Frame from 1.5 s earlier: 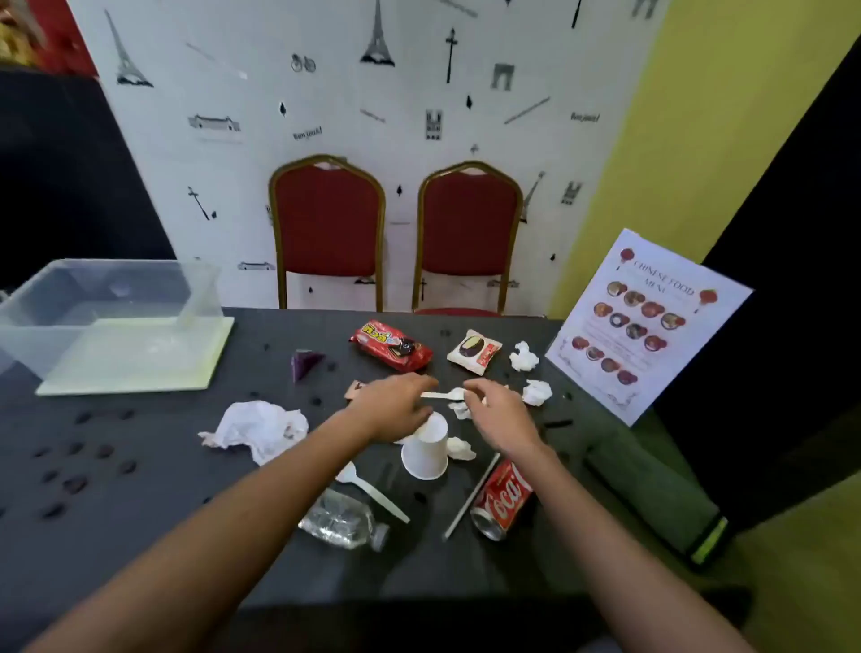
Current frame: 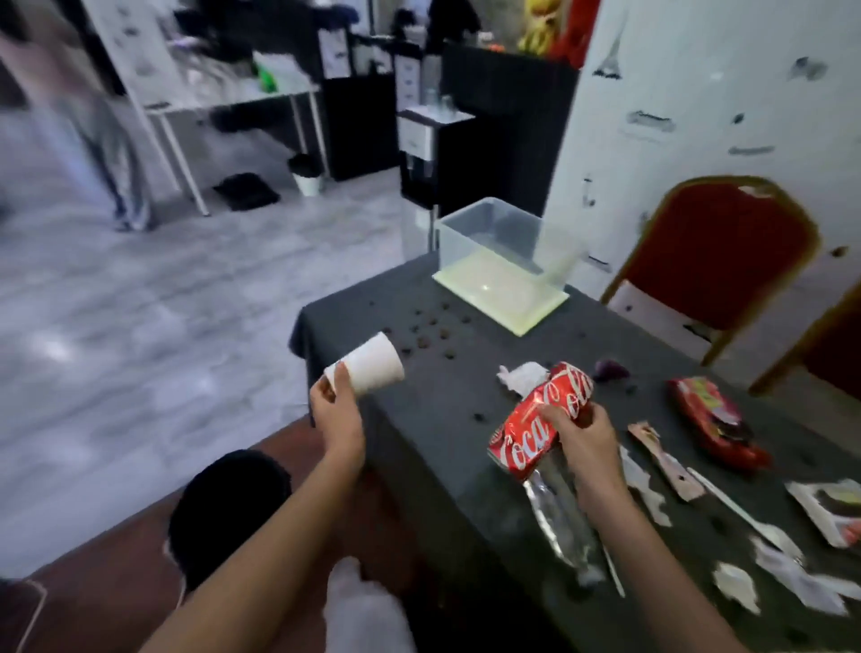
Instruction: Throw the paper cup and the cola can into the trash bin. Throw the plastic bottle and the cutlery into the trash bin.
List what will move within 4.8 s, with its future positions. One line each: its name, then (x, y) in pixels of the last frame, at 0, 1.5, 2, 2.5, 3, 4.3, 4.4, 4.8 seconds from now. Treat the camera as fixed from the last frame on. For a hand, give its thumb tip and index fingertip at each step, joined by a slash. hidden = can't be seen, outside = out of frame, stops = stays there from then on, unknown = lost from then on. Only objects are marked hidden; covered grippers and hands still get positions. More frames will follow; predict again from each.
white paper cup: (366, 366) (244, 522) stops
red cola can: (540, 419) (265, 514) stops
clear plastic bottle: (562, 522) (562, 522) (562, 522) (562, 522) (583, 511) (658, 524) (633, 495) (405, 374)
white plastic spoon: (612, 571) (612, 571) (612, 571) (612, 571) (702, 507) outside outside (555, 344)
white straw: outside outside outside outside outside outside outside (547, 376)
black bent straw: outside outside outside outside outside outside outside (553, 341)
left hand: (337, 367)/(333, 375) (236, 455)/(239, 447) (450, 425)/(466, 401) (534, 511)/(582, 500) (544, 527)/(589, 484) (657, 551)/(654, 481) (643, 525)/(629, 458) (421, 375)/(398, 357)
right hand: (538, 406)/(563, 399) (287, 402)/(294, 395) (489, 408)/(501, 389) (609, 519)/(618, 515) (678, 519)/(682, 529) outside outside (550, 378)/(541, 387)

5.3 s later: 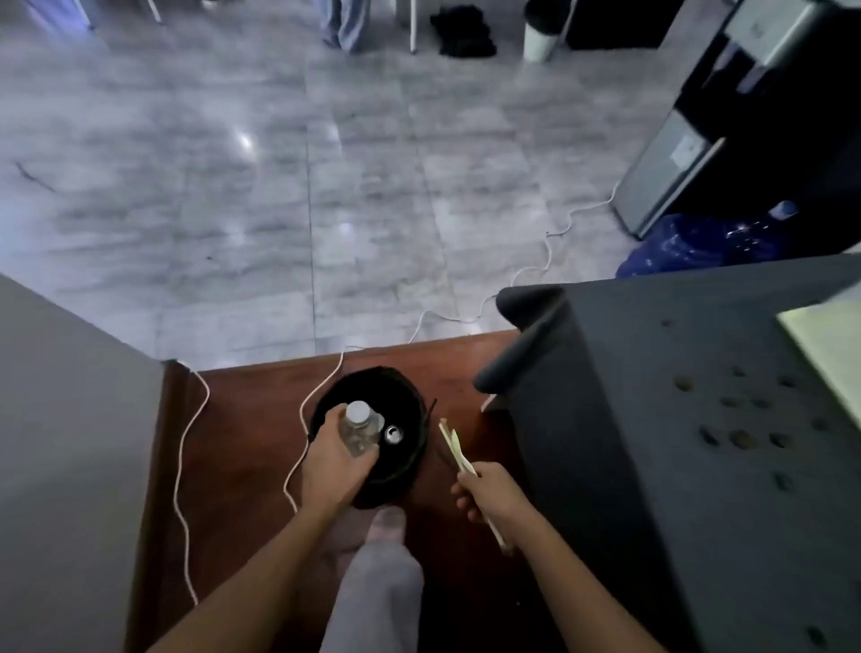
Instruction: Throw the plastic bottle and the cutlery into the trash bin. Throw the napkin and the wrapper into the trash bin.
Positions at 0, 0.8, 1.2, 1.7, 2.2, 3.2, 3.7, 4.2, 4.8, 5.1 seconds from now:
white straw: (474, 485) (365, 456) stops
left hand: (379, 447)/(356, 408) (352, 427)/(336, 415) (403, 436)/(404, 405) (843, 640)/outside outside outside outside outside outside outside
right hand: (464, 478)/(455, 488) (404, 416)/(401, 426) (453, 423)/(465, 392) outside outside outside outside outside outside outside

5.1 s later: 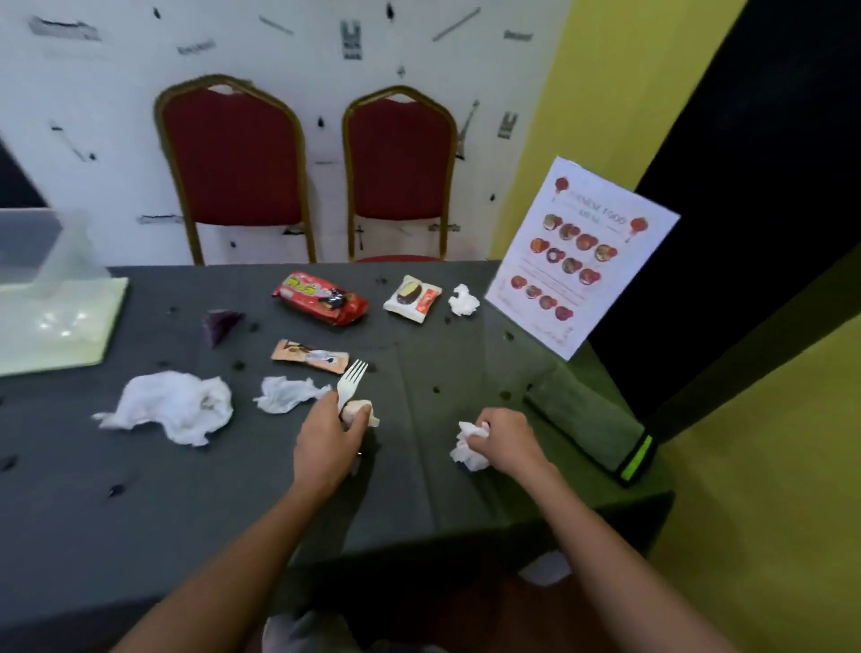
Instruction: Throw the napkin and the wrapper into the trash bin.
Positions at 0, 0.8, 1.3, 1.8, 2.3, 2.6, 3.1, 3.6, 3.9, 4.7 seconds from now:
white plastic fork: (350, 384) outside outside outside hidden hidden hidden hidden hidden hidden
large crumpled white napkin: (170, 405) (170, 405) (170, 405) (170, 405) (170, 405) (170, 405) (176, 405) (198, 412) (238, 381) (300, 420)
twisted white napkin: (288, 393) (288, 393) (288, 393) (288, 393) (288, 393) (288, 393) (279, 396) (322, 373) (397, 341) (461, 310)
crumpled white wrapper: (472, 438) outside outside outside outside hidden hidden hidden hidden hidden
small white tissue ball: (359, 413) outside outside outside hidden hidden hidden hidden hidden hidden
crumpled white tissue: (468, 452) outside outside outside outside hidden hidden hidden hidden hidden
left hand: (365, 406)/(346, 419) outside outside outside outside (50, 525)/(40, 484) (212, 423)/(180, 369) (218, 433)/(215, 408) (234, 379)/(241, 359) (298, 408)/(298, 399)
right hand: (470, 437)/(478, 438) outside outside outside outside (150, 452)/(144, 425) (286, 395)/(287, 375) (329, 363)/(323, 364) (416, 336)/(398, 326) (467, 306)/(470, 292)

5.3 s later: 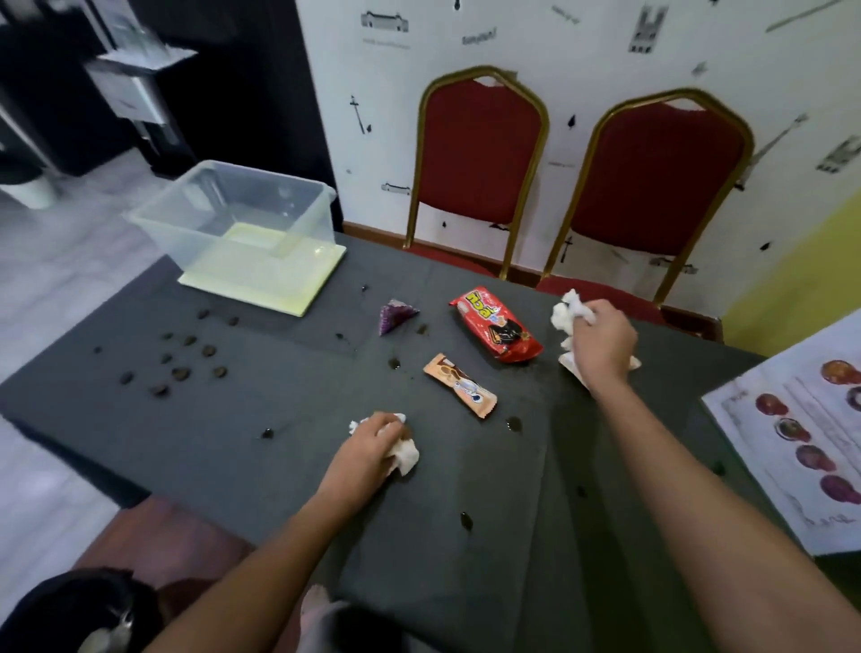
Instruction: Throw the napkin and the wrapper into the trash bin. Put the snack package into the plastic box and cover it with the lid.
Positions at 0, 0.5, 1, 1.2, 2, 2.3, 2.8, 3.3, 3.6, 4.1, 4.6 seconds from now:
large crumpled white napkin: (390, 446) (204, 442) (31, 634) outside (96, 639) stops
twisted white napkin: (566, 316) (271, 395) outside outside outside hidden hidden hidden hidden hidden hidden
crumpled white tissue: (573, 307) (271, 383) outside outside outside hidden hidden hidden hidden hidden hidden
left hand: (394, 457)/(404, 436) (187, 466)/(168, 433) outside outside outside outside (64, 449)/(62, 413) (194, 343)/(197, 311) (163, 260)/(161, 236) (178, 210)/(178, 213) (174, 196)/(178, 196)
right hand: (588, 316)/(580, 309) (283, 384)/(271, 380) outside outside outside outside (111, 412)/(124, 370) (280, 331)/(297, 300) (291, 254)/(307, 244) (311, 226)/(308, 235) (323, 196)/(319, 213)

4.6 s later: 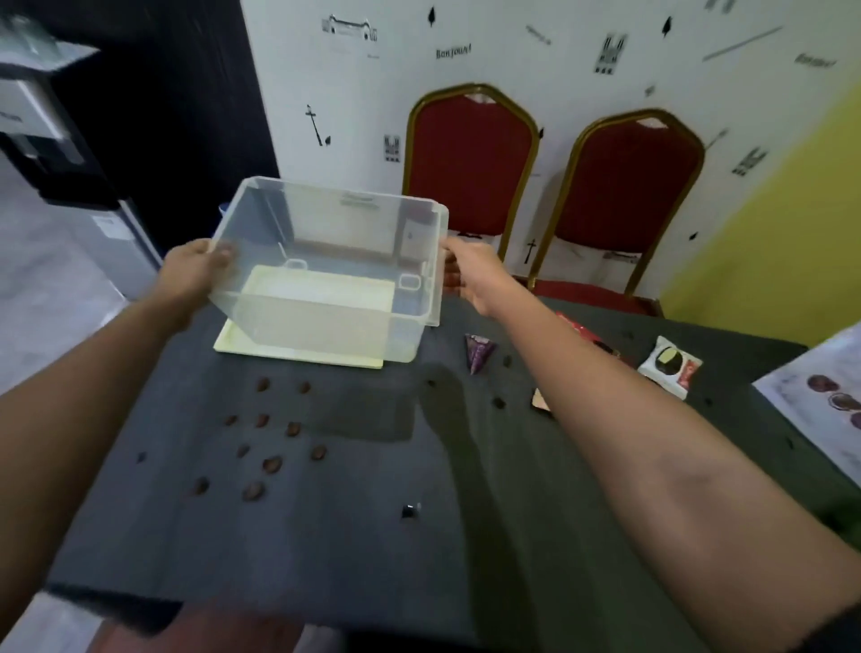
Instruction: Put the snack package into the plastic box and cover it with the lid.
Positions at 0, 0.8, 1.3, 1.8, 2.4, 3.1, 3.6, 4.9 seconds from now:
clear plastic box: (332, 269) (514, 450) (509, 444) (527, 457) (532, 463) (547, 464) (546, 461) (563, 473)
beige snack bar: (541, 400) (541, 400) (541, 400) (559, 411) (603, 301) (463, 426) (501, 440) (501, 440)
left hand: (231, 254)/(240, 254) (438, 448)/(445, 433) (458, 387)/(422, 375) (457, 371)/(431, 392) (460, 375)/(451, 341) (456, 386)/(455, 341) (461, 377)/(455, 342) (453, 402)/(447, 361)
right hand: (437, 242)/(434, 261) (659, 424)/(640, 431) (629, 424)/(631, 424) (587, 422)/(604, 429) (621, 314)/(623, 319) (483, 473)/(455, 432) (588, 310)/(574, 318) (508, 396)/(509, 402)

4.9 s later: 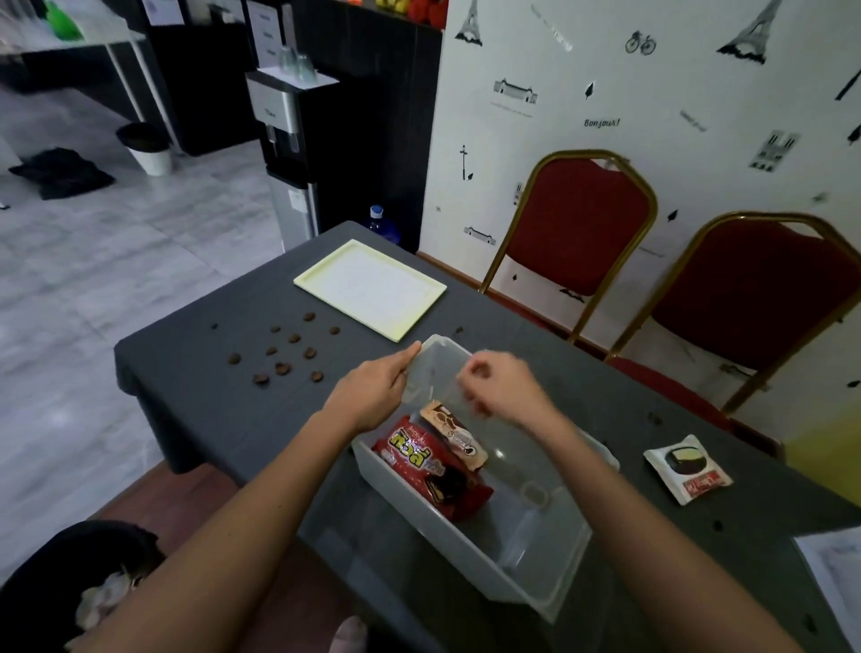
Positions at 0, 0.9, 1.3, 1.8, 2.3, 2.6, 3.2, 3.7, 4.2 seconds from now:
purple triangular snack packet: hidden (532, 358) (491, 473) (515, 488) stops
white snack packet: (687, 469) (687, 469) (687, 469) (683, 468) (687, 437) (610, 383) (499, 549) (497, 531) (497, 531)
left hand: (408, 360)/(423, 332) (425, 359)/(434, 328) (508, 388)/(513, 351) (476, 383)/(473, 335) (474, 394)/(454, 332) (461, 382)/(453, 327) (454, 385)/(450, 331) (428, 325)/(431, 296) (397, 354)/(401, 335)
right hand: (459, 380)/(459, 387) (532, 349)/(529, 342) (506, 471)/(515, 463) (697, 461)/(718, 462) (675, 447)/(713, 441) (608, 386)/(610, 361) (502, 535)/(492, 537) (525, 433)/(518, 439) (544, 437)/(615, 425)

